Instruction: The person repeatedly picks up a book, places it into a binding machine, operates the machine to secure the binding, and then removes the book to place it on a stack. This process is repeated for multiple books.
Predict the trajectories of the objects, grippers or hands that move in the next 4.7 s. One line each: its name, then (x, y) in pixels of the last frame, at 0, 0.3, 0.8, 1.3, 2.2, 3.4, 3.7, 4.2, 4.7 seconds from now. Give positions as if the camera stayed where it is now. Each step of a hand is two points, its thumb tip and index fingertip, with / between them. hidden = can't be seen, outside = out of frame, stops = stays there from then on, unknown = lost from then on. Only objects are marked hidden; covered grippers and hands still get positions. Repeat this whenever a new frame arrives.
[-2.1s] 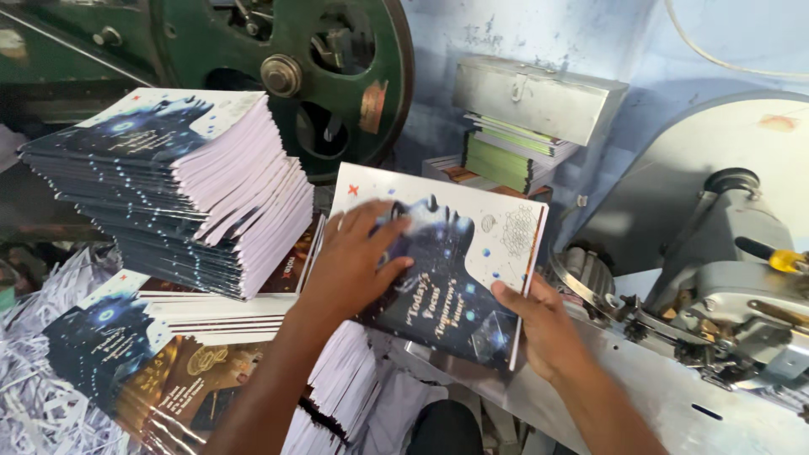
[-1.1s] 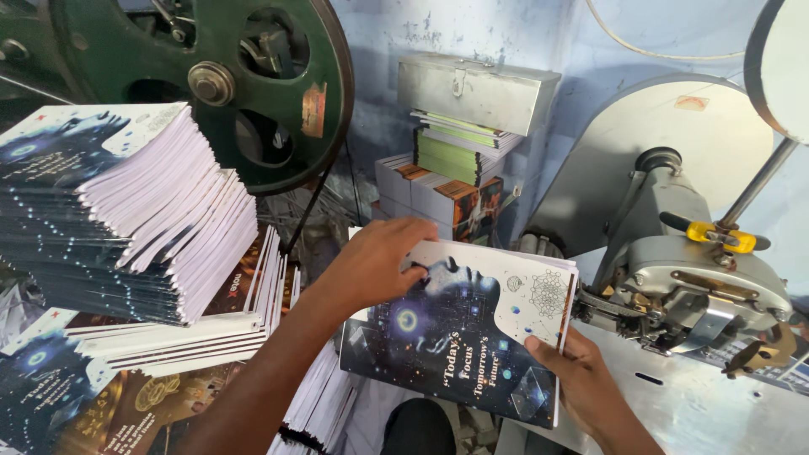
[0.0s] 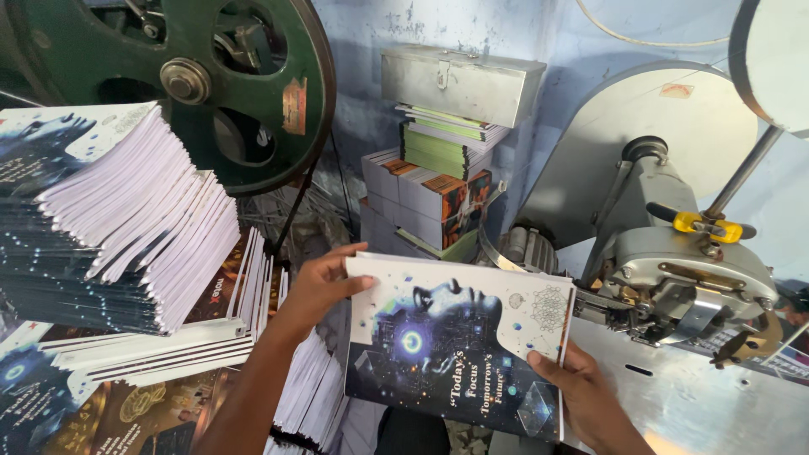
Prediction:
notebook with blue face cover: (458, 344) (457, 329) (431, 346) (405, 323) (369, 285) (425, 327) (431, 332) (455, 342) (489, 353)
left hand: (368, 283)/(368, 278) (367, 334)/(376, 310) (355, 361)/(360, 336) (335, 356)/(337, 321) (249, 323)/(277, 306) (381, 271)/(376, 270) (390, 273)/(380, 277) (417, 283)/(394, 293) (446, 292)/(423, 303)
right hand: (535, 358)/(525, 332) (533, 346)/(524, 324) (531, 345)/(545, 300) (518, 406)/(491, 367) (455, 356)/(442, 342) (496, 316)/(495, 332) (504, 319)/(499, 328) (535, 324)/(536, 331) (571, 334)/(571, 348)

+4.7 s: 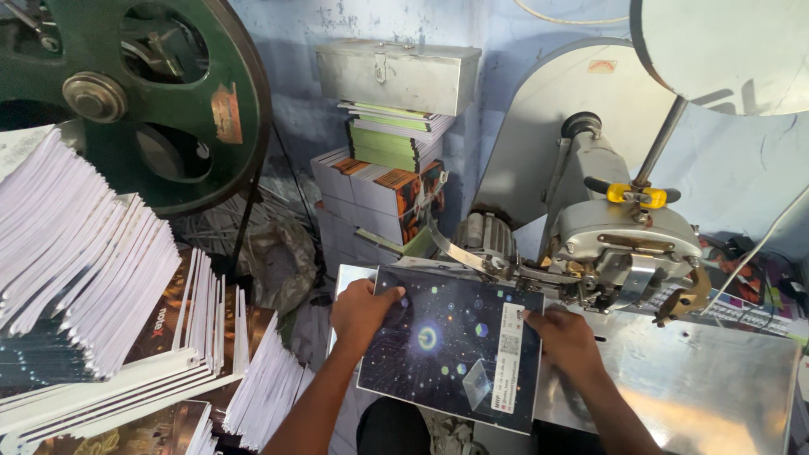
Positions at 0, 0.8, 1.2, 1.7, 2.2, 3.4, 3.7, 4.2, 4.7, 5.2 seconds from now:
notebook with blue face cover: (451, 345) (505, 355) (530, 360) (538, 360) (539, 359) (585, 368) (595, 371) (603, 373) (612, 375) (646, 380)
left hand: (402, 290)/(382, 304) (451, 301)/(429, 314) (477, 306)/(454, 310) (487, 309)/(460, 315) (489, 307)/(458, 308) (515, 331)/(518, 307) (525, 333)/(528, 308) (531, 334)/(534, 310) (539, 335)/(542, 310) (567, 341)/(571, 316)
right hand: (529, 315)/(531, 328) (586, 322)/(589, 336) (614, 337)/(633, 353) (622, 342)/(628, 299) (621, 339)/(628, 301) (610, 332)/(620, 298) (616, 336)/(631, 300) (623, 338)/(642, 307) (628, 337)/(646, 305) (616, 330)/(621, 302)

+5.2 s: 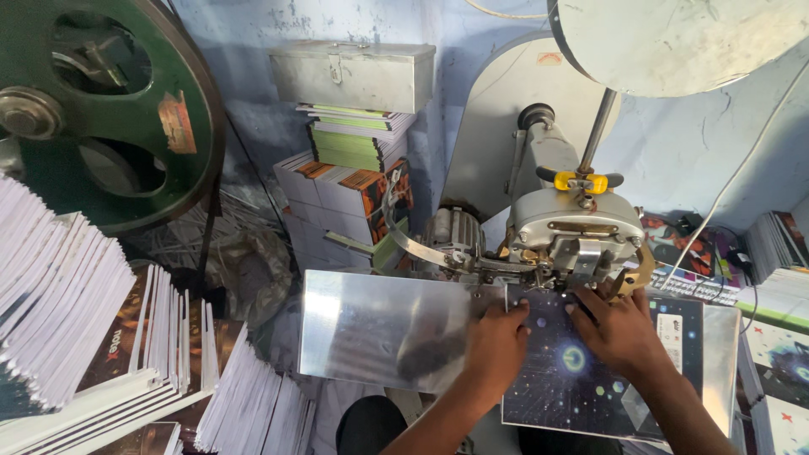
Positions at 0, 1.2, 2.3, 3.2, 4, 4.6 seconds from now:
notebook with blue face cover: (600, 361) (625, 363) (628, 360) (687, 363) (780, 327) (800, 326)
left hand: (526, 329)/(528, 305) (543, 334)/(549, 307) (546, 337)/(550, 306) (566, 360)/(575, 312) (608, 384)/(588, 317) (662, 393)/(642, 343)
right hand: (572, 315)/(576, 288) (584, 315)/(593, 290) (593, 319)/(610, 306) (676, 332)/(676, 289) outside (808, 332)/(804, 316)

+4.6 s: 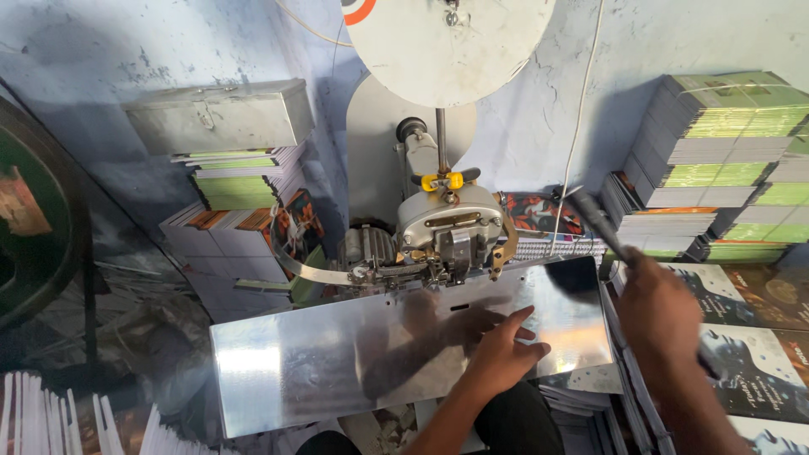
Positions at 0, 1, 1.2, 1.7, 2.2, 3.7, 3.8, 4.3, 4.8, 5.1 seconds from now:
notebook with blue face cover: (628, 263) (589, 280) (591, 282) (591, 293) (581, 297) (693, 290) (698, 295) (660, 309) (718, 363) (704, 361)
left hand: (547, 349)/(529, 309) (535, 325)/(558, 325) (549, 330)/(554, 321) (556, 342)/(553, 329) (553, 342)/(553, 329) (552, 332)/(535, 353) (552, 333)/(537, 353) (559, 349)/(528, 354) (551, 349)/(522, 354) (549, 354)/(537, 354)
right hand: (633, 266)/(630, 254) (522, 310)/(530, 272) (519, 310)/(529, 272) (565, 310)/(565, 287) (624, 319)/(641, 300) (752, 365)/(745, 360) (756, 366)/(749, 363) (700, 357)/(699, 358) (662, 341)/(702, 353) (667, 316)/(700, 323)

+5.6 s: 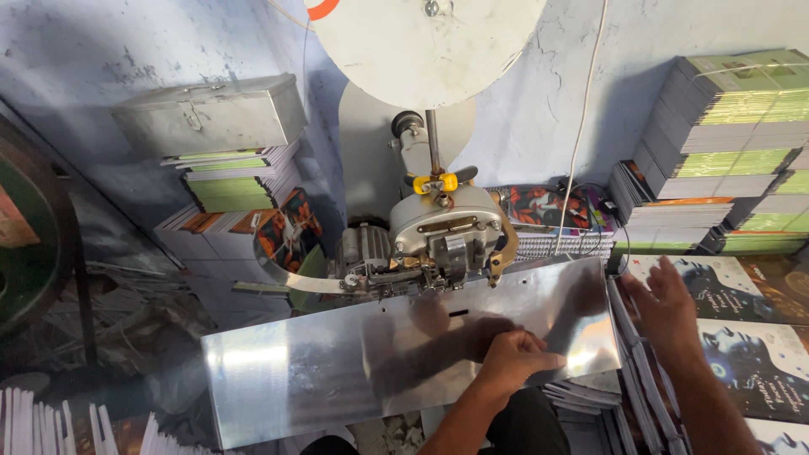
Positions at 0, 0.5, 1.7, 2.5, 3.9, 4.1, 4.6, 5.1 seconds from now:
left hand: (560, 362)/(535, 362) (551, 355)/(525, 354) (416, 342)/(392, 359) (349, 346)/(334, 355) (161, 377)/(172, 370) (110, 392)/(108, 379) outside outside
right hand: (628, 279)/(665, 261) (552, 286)/(568, 257) (460, 344)/(459, 312) (377, 354)/(362, 331) (289, 368)/(289, 318) stops

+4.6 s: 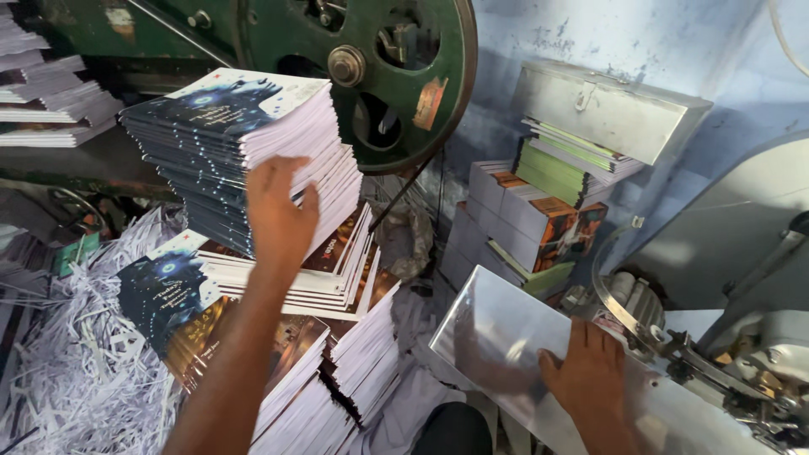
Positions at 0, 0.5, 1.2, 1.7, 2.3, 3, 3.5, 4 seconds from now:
notebook with blue face cover: (230, 102) (230, 100) (240, 112) (256, 134) (275, 158) (344, 206) (436, 266) (486, 330)
left hand: (313, 187)/(307, 161) (277, 157)/(221, 90) (266, 158)/(272, 135) (283, 199)/(294, 164) (318, 245)/(329, 201) (369, 301)/(389, 267) (362, 303)/(370, 288) (451, 266)/(447, 208)
right hand: (542, 354)/(577, 319) (541, 354)/(577, 318) (542, 353)/(577, 318) (509, 319)/(546, 287) (410, 185)/(380, 195) (423, 226)/(418, 212) (511, 285)/(504, 270) (565, 348)/(551, 332)

